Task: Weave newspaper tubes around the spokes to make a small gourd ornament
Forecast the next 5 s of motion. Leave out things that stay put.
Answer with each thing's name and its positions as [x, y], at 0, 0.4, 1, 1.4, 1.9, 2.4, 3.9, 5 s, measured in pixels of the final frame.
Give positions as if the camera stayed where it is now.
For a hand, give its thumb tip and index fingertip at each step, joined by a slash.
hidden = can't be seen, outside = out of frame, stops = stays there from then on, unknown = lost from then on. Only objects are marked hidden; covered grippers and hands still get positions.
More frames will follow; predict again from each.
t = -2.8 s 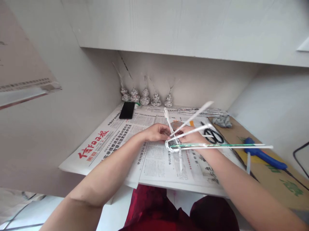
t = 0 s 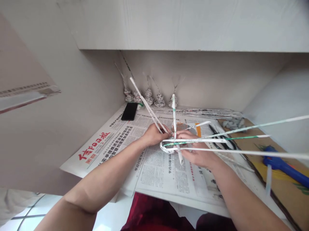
partly woven newspaper gourd with long tube spokes: [169, 144] [173, 143] [175, 142] [175, 141] [173, 140] [174, 143] [171, 142] [170, 144]
right hand: [176, 147]/[174, 146] [186, 133]/[182, 132] [183, 130]/[189, 125] [185, 128]/[185, 132] [183, 131]/[185, 128] [185, 127]/[187, 129] [179, 133]/[181, 133] [180, 139]/[174, 136]

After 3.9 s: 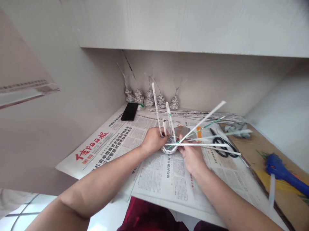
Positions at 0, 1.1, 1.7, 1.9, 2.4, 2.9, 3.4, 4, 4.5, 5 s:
partly woven newspaper gourd with long tube spokes: [170, 146] [169, 148] [170, 147] [171, 148] [170, 149] [171, 149] [169, 152] stops
left hand: [166, 137]/[170, 136] [169, 139]/[170, 139] [169, 139]/[171, 138] [170, 139]/[171, 138] [172, 139]/[171, 140] [170, 145]/[174, 141] [170, 147]/[175, 143] [170, 142]/[177, 140] [171, 142]/[173, 142] [169, 142]/[172, 144]
right hand: [179, 136]/[181, 137] [180, 142]/[174, 139] [181, 143]/[176, 139] [180, 143]/[173, 134] [180, 143]/[177, 142] [181, 144]/[177, 142] [180, 145]/[175, 143] stops

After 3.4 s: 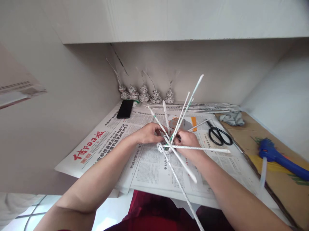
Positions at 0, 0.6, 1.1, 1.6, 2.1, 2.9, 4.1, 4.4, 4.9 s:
left hand: [165, 140]/[171, 135] [166, 136]/[172, 133] [166, 136]/[169, 136] [165, 135]/[168, 137] [164, 136]/[168, 137] [167, 137]/[167, 137] stops
right hand: [176, 137]/[171, 136] [175, 139]/[170, 137] [177, 140]/[172, 135] [177, 139]/[172, 137] [178, 139]/[172, 139] [175, 139]/[169, 137] [178, 127]/[181, 127] [184, 123]/[179, 123] [179, 126]/[184, 121]

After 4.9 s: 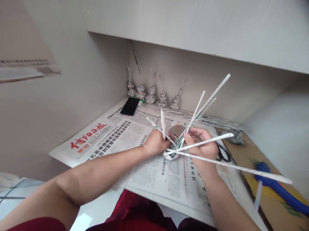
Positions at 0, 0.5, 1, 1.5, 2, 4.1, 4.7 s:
right hand: [186, 134]/[190, 130] [177, 142]/[180, 136] [179, 145]/[181, 149] [179, 145]/[177, 145] [181, 144]/[181, 148] [181, 147]/[179, 148] [183, 149]/[181, 152]

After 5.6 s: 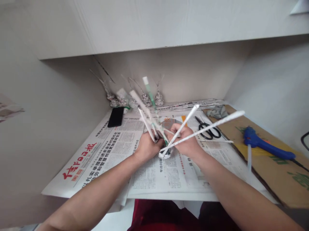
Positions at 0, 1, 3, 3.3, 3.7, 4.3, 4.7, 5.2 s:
right hand: [164, 132]/[175, 137] [171, 137]/[164, 135] [166, 136]/[167, 136] [166, 140]/[164, 140] [168, 138]/[167, 138] [170, 140]/[163, 137] [170, 141]/[163, 138] [172, 141]/[168, 142]

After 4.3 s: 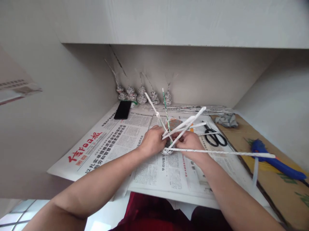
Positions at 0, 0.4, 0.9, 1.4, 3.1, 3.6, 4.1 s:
left hand: [167, 137]/[170, 137] [165, 137]/[169, 138] [165, 138]/[170, 136] [165, 137]/[171, 133] [168, 137]/[172, 136] [172, 141]/[175, 139] unknown
right hand: [176, 141]/[169, 137] [175, 141]/[169, 137] [177, 141]/[174, 142] [179, 141]/[175, 141] [177, 145]/[176, 146] unknown

